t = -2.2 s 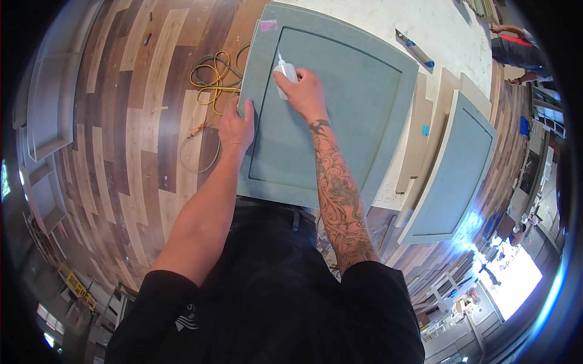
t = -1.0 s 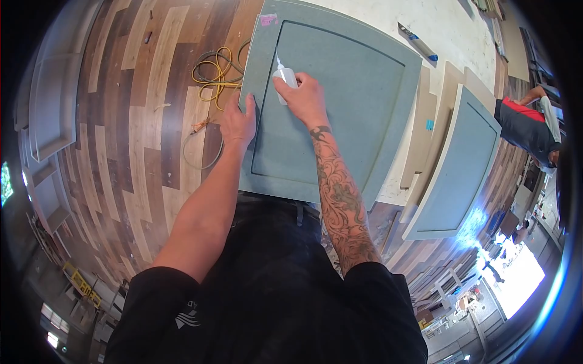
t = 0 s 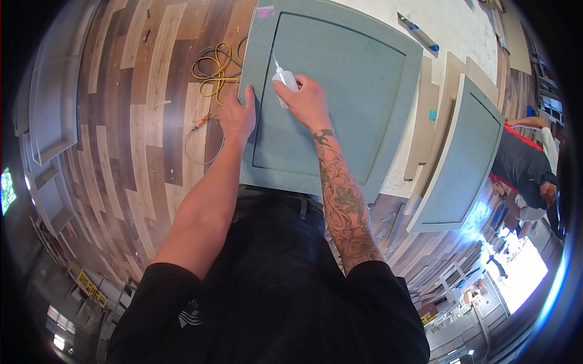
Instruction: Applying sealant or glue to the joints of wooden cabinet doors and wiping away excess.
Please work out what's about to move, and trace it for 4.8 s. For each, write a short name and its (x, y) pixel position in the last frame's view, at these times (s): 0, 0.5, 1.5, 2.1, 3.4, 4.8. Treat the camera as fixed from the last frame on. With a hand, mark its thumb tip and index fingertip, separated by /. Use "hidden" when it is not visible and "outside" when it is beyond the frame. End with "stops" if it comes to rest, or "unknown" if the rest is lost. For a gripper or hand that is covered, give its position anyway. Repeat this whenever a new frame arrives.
white glue bottle with thin nozzle: (285, 86) (285, 90) (282, 97) (283, 101) (280, 112) (278, 125)
left hand: (250, 88)/(237, 86) (249, 86)/(239, 85) (250, 83)/(239, 83) (252, 82)/(239, 80) (250, 79)/(241, 79) (250, 75)/(240, 77)
right hand: (276, 84)/(289, 85) (276, 87)/(289, 88) (275, 95)/(287, 96) (275, 99)/(287, 101) (273, 112)/(284, 113) (271, 127)/(282, 127)

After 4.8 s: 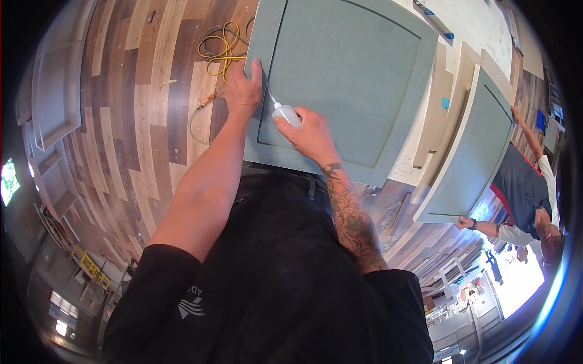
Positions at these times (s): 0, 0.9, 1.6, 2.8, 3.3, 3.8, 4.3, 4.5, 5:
white glue bottle with thin nozzle: (287, 116) (287, 116) (283, 110) (281, 125) (281, 129) (280, 133) (280, 138) (280, 139) (279, 143)
left hand: (257, 59)/(246, 61) (256, 58)/(247, 61) (253, 56)/(239, 56) (254, 51)/(242, 53) stops
right hand: (280, 120)/(291, 119) (279, 119)/(291, 118) (275, 114)/(287, 114) (275, 127)/(285, 126) (276, 132)/(286, 130) (275, 136)/(285, 136) (274, 140)/(286, 137) (274, 142)/(285, 138) (274, 147)/(284, 143)

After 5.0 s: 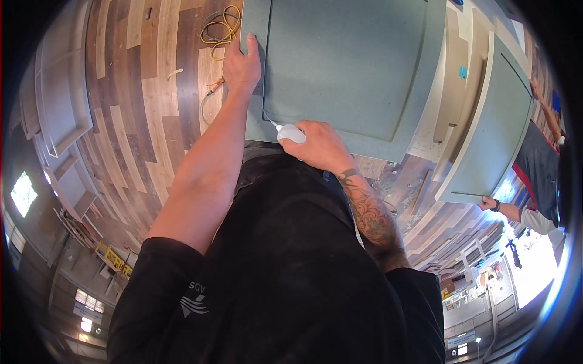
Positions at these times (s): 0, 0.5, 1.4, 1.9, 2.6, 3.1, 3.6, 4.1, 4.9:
white glue bottle with thin nozzle: (291, 136) (292, 139) (293, 140) (292, 139) (391, 122) (409, 119) (378, 129) (303, 145) (285, 40)
gray-green cabinet door with pink sticker: (343, 45) (342, 47) (341, 49) (340, 53) (344, 48) (347, 47) (348, 31) stops
left hand: (252, 34)/(243, 38) (251, 35)/(241, 39) (249, 39)/(240, 42) (249, 42)/(237, 46) (240, 122)/(230, 104) (250, 116)/(240, 105) (230, 86)/(226, 77) outside (233, 75)/(231, 65)
right hand: (287, 141)/(297, 134) (287, 144)/(299, 138) (290, 149)/(301, 139) (291, 147)/(302, 139) (387, 132)/(397, 111) (405, 121)/(413, 107) (374, 133)/(385, 117) (301, 151)/(310, 126) (274, 42)/(285, 29)

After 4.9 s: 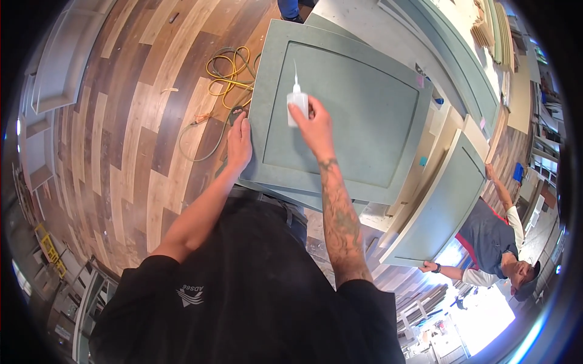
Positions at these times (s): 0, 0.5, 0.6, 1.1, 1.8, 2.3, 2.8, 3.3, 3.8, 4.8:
white glue bottle with thin nozzle: (298, 107) (300, 80) (299, 80) (302, 78) (301, 84) (301, 88) (299, 94) (298, 99) (297, 107) (294, 121)
left hand: (243, 119)/(242, 108) (250, 118)/(253, 110) stops
right hand: (291, 106)/(300, 98) (291, 73)/(302, 74) (291, 73)/(302, 75) (294, 73)/(304, 75) (295, 81)/(304, 81) (294, 87)/(303, 87) unknown

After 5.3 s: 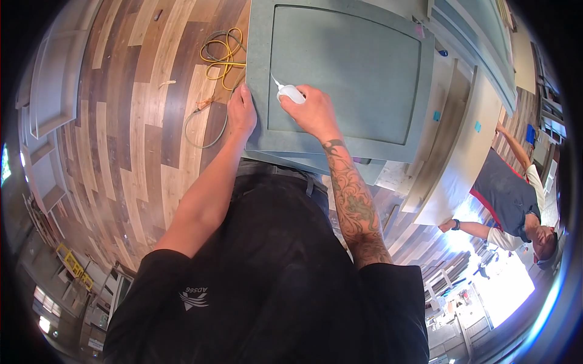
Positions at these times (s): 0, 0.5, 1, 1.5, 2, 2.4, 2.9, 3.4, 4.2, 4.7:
white glue bottle with thin nozzle: (291, 95) (290, 96) (289, 100) (289, 105) (287, 110) (287, 115) (288, 119) (288, 121) (290, 127) (292, 128)
right hand: (284, 99)/(293, 97) (283, 100)/(293, 99) (282, 104)/(292, 103) (282, 108)/(292, 105) (281, 114)/(290, 110) (281, 118)/(290, 114) (283, 122)/(292, 118) (283, 126)/(293, 122) (286, 131)/(292, 125) (289, 135)/(295, 128)

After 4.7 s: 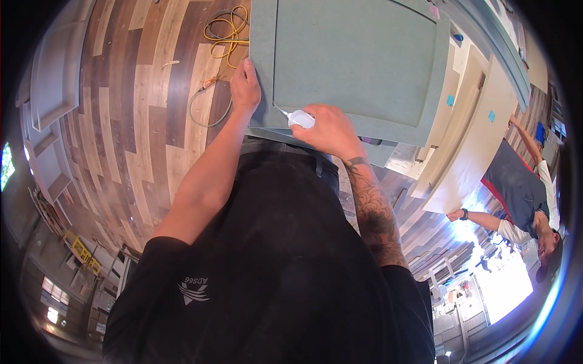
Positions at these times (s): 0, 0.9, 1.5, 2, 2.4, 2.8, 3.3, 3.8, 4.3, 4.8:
white glue bottle with thin nozzle: (302, 120) (431, 113) (386, 142) (351, 133) (294, 97) (284, 100) (278, 100) (281, 92) (286, 88) (287, 87)
gray-green cabinet door with pink sticker: (355, 47) (337, 45) (337, 58) (341, 77) (345, 77) (345, 79) (346, 79) (343, 77) stops
left hand: (247, 59)/(250, 65) (231, 56)/(231, 49) (244, 20)/(235, 11) (220, 36)/(219, 33) (227, 66)/(227, 67) (238, 74)/(235, 74) (239, 73)/(235, 72) (235, 74)/(233, 74) stops
right hand: (299, 128)/(306, 119) (428, 113)/(438, 108) (383, 146)/(393, 134) (343, 141)/(355, 123) (286, 102)/(295, 86) (274, 100)/(284, 90) (270, 101)/(280, 93) (274, 98)/(283, 85) (281, 97)/(286, 77) (284, 96)/(287, 74)

